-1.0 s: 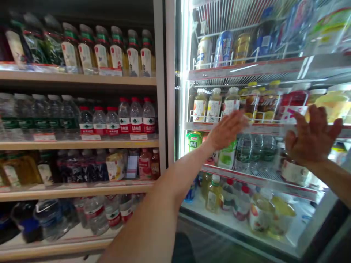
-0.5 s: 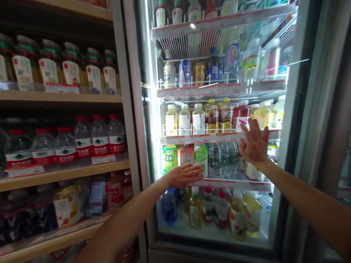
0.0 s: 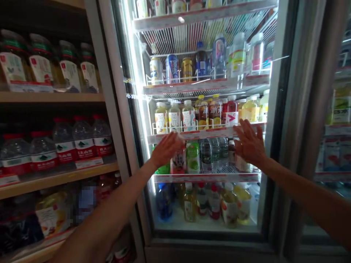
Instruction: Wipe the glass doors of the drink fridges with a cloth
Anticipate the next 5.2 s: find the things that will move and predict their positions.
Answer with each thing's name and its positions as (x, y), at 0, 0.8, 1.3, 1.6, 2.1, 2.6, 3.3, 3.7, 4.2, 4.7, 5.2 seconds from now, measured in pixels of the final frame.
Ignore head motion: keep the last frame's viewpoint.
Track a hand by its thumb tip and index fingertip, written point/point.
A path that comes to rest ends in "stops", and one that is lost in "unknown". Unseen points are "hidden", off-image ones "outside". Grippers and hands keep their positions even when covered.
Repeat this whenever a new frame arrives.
small pale cleaning cloth: (179, 141) (228, 131) hidden hidden hidden hidden (159, 147) (146, 121) (174, 113) (181, 109) (210, 106)
left hand: (176, 154)/(184, 146) (223, 149)/(234, 139) (257, 156)/(269, 149) (253, 156)/(266, 150) (208, 155)/(221, 151) (182, 164)/(193, 161) (156, 155)/(162, 147) (156, 128)/(153, 115) (171, 122)/(176, 110) (174, 116)/(182, 107) (184, 116)/(182, 102)
right hand: (234, 141)/(231, 128) (263, 167)/(261, 153) (285, 178)/(288, 163) (289, 176)/(295, 160) (247, 155)/(247, 140) (221, 154)/(216, 141) (217, 150)/(213, 136) (214, 140)/(210, 127) (218, 130)/(217, 115) (213, 127)/(210, 111) (188, 123)/(181, 109)

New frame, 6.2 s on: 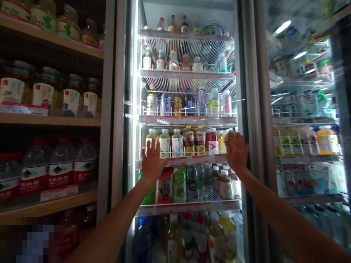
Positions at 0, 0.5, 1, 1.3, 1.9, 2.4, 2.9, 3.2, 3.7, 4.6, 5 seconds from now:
small pale cleaning cloth: (230, 138) (233, 138) (232, 145) (212, 150) (213, 146) (170, 173) (149, 200) (135, 201) (167, 195) (213, 177) (234, 177)
left hand: (168, 156)/(158, 141) (167, 162)/(161, 147) (166, 164)/(161, 150) (166, 172)/(162, 157) (167, 174)/(162, 159) (143, 196)/(141, 181) (127, 219)/(128, 200) (121, 222)/(120, 203) (140, 216)/(139, 196) (182, 206)/(181, 187) (183, 205)/(183, 188)
right hand: (226, 143)/(226, 136) (225, 144)/(228, 134) (224, 153)/(228, 142) (212, 160)/(209, 147) (210, 159)/(212, 146) (180, 177)/(168, 170) (157, 201)/(142, 197) (142, 205)/(128, 200) (174, 200)/(162, 193) (215, 194)/(211, 180) (232, 190)/(232, 176)

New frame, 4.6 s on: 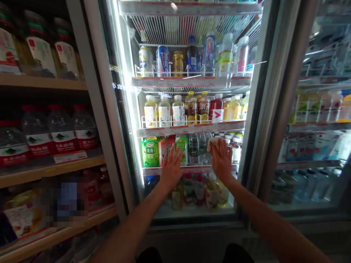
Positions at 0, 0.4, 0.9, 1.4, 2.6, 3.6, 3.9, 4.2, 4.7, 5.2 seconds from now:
small pale cleaning cloth: (214, 145) (236, 145) (218, 141) (216, 129) (205, 108) (126, 135) (130, 112) (197, 62) (237, 49) (187, 52)
left hand: (183, 169)/(182, 153) (184, 168)/(184, 154) (182, 160)/(180, 146) (172, 155)/(169, 140) (151, 144)/(142, 132) (117, 151)/(110, 137) (122, 129)/(112, 114) (128, 101)/(119, 85) (147, 85)/(136, 70) (139, 73)/(125, 60)
right hand: (214, 159)/(212, 148) (232, 156)/(234, 144) (221, 148)/(219, 136) (213, 139)/(210, 127) (198, 124)/(200, 109) (137, 141)/(120, 137) (140, 119)/(124, 113) (188, 77)/(188, 56) (233, 61)/(235, 49) (195, 65)/(187, 51)

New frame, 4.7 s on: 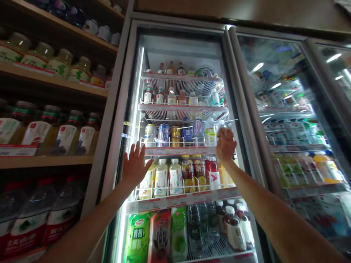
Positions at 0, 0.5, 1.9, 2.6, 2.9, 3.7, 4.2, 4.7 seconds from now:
small pale cleaning cloth: (222, 133) (185, 133) hidden (166, 133) (140, 131) (145, 139) (170, 142) hidden
left hand: (152, 158)/(144, 145) (146, 149)/(137, 139) (177, 157)/(171, 143) (170, 140)/(168, 132) (153, 137)/(159, 127) (156, 147)/(156, 135) (172, 150)/(175, 139) (217, 165)/(226, 160)
right hand: (220, 140)/(219, 132) (192, 142)/(185, 133) (176, 165)/(169, 155) unknown

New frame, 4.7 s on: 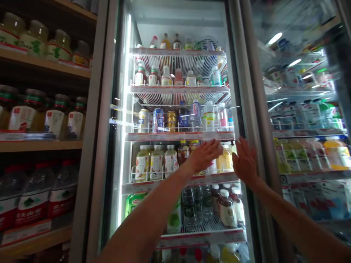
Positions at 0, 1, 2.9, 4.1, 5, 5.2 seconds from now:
small pale cleaning cloth: hidden hidden hidden hidden (197, 181) (183, 184)
left hand: (210, 151)/(220, 146) (201, 180)/(213, 175) unknown
right hand: (233, 153)/(235, 140) (228, 172)/(230, 157) (192, 164)/(188, 151) (237, 173)/(238, 157) (232, 198)/(231, 182) (214, 199)/(210, 183)

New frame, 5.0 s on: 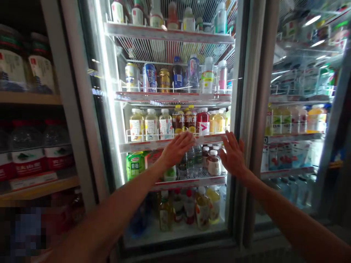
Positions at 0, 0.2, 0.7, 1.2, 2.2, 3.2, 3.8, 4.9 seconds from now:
small pale cleaning cloth: (190, 139) (177, 141) (140, 147) (142, 175) (176, 150) (213, 145) (226, 149) (203, 157)
left hand: (185, 157)/(196, 153) (171, 171)/(182, 167) (136, 165)/(148, 160) (131, 185)/(142, 179) (171, 165)/(181, 159) (160, 174)/(155, 160) (160, 174)/(157, 160) (159, 177)/(158, 163)
right hand: (220, 150)/(221, 136) (204, 151)/(202, 137) (185, 153)/(180, 140) (176, 166)/(168, 155) (198, 164)/(195, 151) (205, 155)/(204, 146) (214, 158)/(216, 146) (197, 172)/(199, 159)

